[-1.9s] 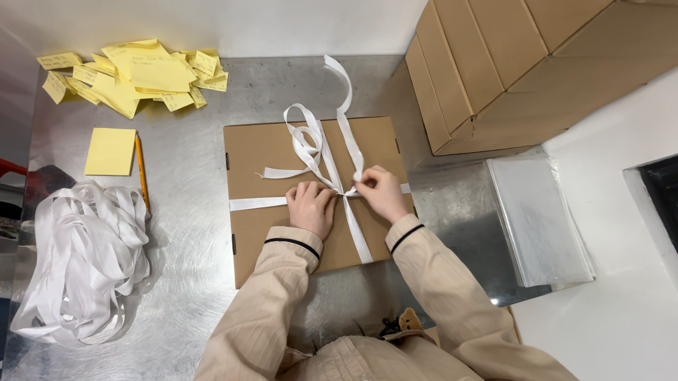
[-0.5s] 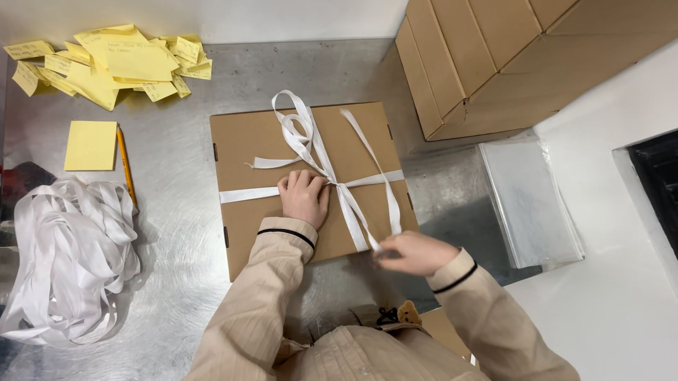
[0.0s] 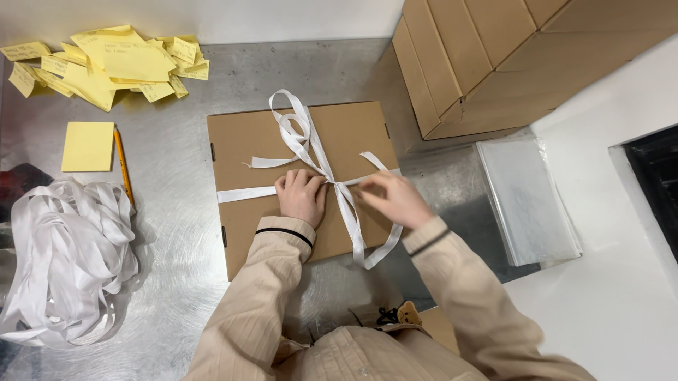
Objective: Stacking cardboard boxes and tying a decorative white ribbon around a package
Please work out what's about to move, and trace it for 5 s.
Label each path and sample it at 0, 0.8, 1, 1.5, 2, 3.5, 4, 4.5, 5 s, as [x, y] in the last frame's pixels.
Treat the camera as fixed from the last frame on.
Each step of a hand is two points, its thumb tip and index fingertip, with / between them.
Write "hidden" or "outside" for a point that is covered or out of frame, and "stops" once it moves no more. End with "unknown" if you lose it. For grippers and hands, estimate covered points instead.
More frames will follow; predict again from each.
right hand: [362, 198]/[358, 188] [342, 188]/[343, 185] [345, 189]/[344, 187] [342, 189]/[343, 190] [341, 191]/[342, 191] [344, 189]/[338, 188] [342, 191]/[341, 190] stops

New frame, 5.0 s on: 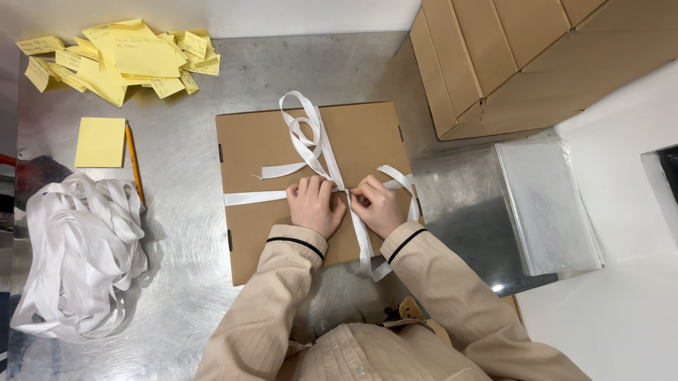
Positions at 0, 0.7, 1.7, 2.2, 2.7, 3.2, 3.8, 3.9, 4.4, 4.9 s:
left hand: [333, 200]/[332, 188] [331, 196]/[333, 188] [336, 195]/[335, 186] [355, 190]/[355, 188] [352, 187]/[352, 191] [338, 185]/[338, 186] [341, 189]/[341, 186] [340, 187]/[340, 187] [328, 185]/[328, 182] [336, 191]/[335, 187]
right hand: [354, 194]/[353, 194] [379, 194]/[378, 189] [371, 189]/[370, 187] [369, 189]/[368, 188] [369, 191]/[368, 189] [371, 188]/[371, 187] [361, 190]/[359, 189] [362, 190]/[360, 189] [375, 187]/[373, 186] [368, 189]/[372, 184]

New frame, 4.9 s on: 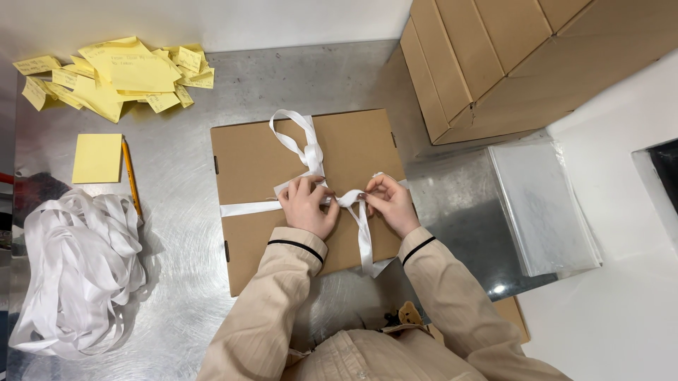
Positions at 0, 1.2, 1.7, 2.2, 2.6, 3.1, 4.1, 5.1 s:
long white ribbon: [339, 197] [347, 196] [328, 192] [328, 193] [329, 188] [326, 192] [352, 206] [309, 212]
left hand: [331, 200]/[330, 196] [307, 188]/[310, 194] [176, 151]/[181, 158] [188, 92]/[154, 73] [265, 168]/[249, 165] [279, 215]/[265, 198] [279, 210]/[265, 204] [288, 220]/[272, 214]
right hand: [363, 196]/[367, 191] [470, 153]/[459, 154] [501, 148]/[493, 154] [469, 94]/[454, 74] [382, 164]/[389, 157] [362, 220]/[363, 221] [656, 240]/[650, 245] [547, 201]/[550, 194]

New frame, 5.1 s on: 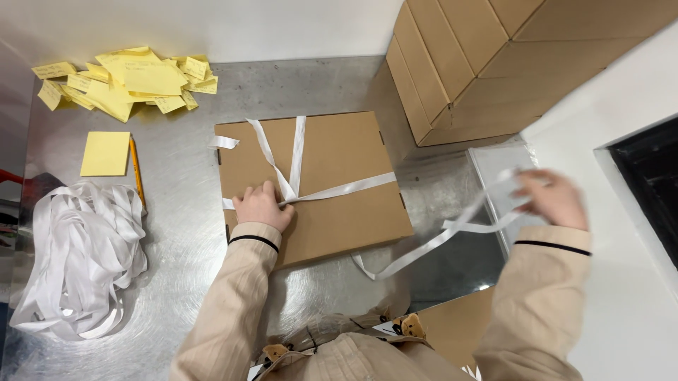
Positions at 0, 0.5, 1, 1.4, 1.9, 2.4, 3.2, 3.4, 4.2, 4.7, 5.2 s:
long white ribbon: [307, 196] [300, 203] [301, 209] [308, 199] [314, 210] [313, 215] [294, 156] [287, 139] [346, 113] [345, 117] [315, 128]
left hand: [287, 207]/[273, 202] [293, 219]/[284, 216] [299, 226]/[289, 228] [298, 227]/[287, 232] [302, 231]/[291, 232] [299, 231]/[290, 232] [263, 205]/[256, 216] [276, 183]/[277, 197] [363, 153]/[352, 170] [244, 155]/[235, 172] [110, 126]/[110, 152]
right hand: [517, 177]/[520, 172] [305, 184]/[316, 185] [288, 122]/[292, 129] [315, 53]/[309, 30] [299, 191]/[311, 187] [333, 80]/[331, 62] [331, 119]/[339, 137] [318, 94]/[329, 117] [348, 29]/[365, 41] [507, 35]/[520, 55] [523, 96]/[526, 99]

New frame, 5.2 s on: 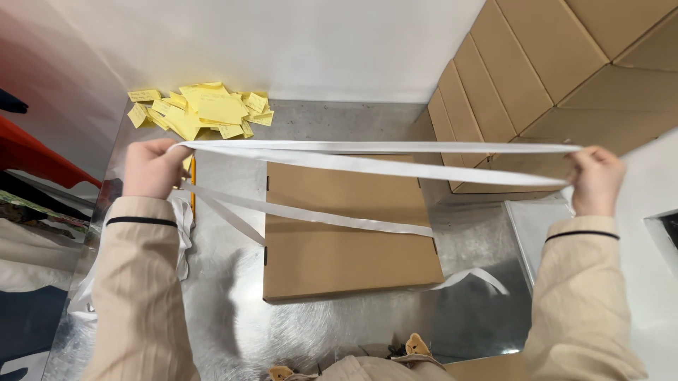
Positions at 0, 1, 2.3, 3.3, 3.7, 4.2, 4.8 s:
long white ribbon: [360, 164] [324, 160] [317, 95] [298, 96] [324, 68] [328, 142] [386, 146]
left hand: [193, 146]/[189, 167] [269, 178]/[262, 193] [133, 81]/[146, 112] outside unknown
right hand: [566, 155]/[569, 158] [354, 158]/[373, 171] [496, 108]/[502, 133] [442, 124]/[444, 146] [426, 128]/[428, 150] [418, 132]/[419, 153] [414, 142]/[411, 154]

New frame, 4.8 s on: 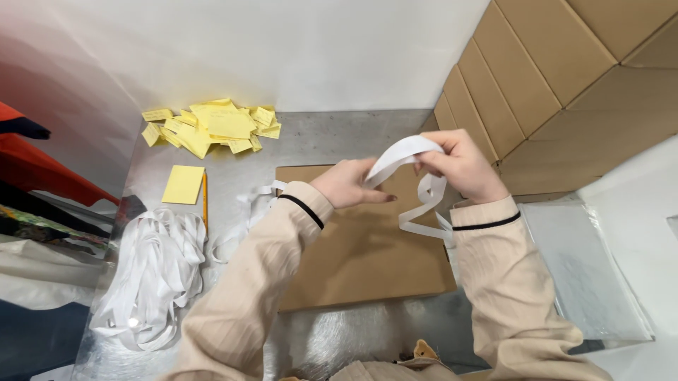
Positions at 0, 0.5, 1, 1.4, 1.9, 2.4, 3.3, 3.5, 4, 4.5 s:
long white ribbon: [390, 159] [390, 153] [341, 175] [326, 164] [374, 182] [398, 177] [350, 211] [348, 206] [286, 220] [184, 269]
left hand: [391, 200]/[387, 172] [379, 127]/[376, 144] [303, 76]/[306, 89] [184, 155]/[189, 166] [352, 218]/[326, 145] [373, 210]/[368, 217] [341, 161]/[336, 147] [334, 150]/[340, 136] [255, 162]/[259, 153] [181, 208]/[173, 207]
right hand: [418, 155]/[415, 167] [376, 197]/[376, 144] [330, 208]/[328, 211] [407, 170]/[414, 183] [382, 170]/[381, 176] [455, 133]/[457, 146] [380, 240]/[362, 190] [345, 248]/[333, 220] [318, 257]/[324, 260] [205, 337]/[197, 316]

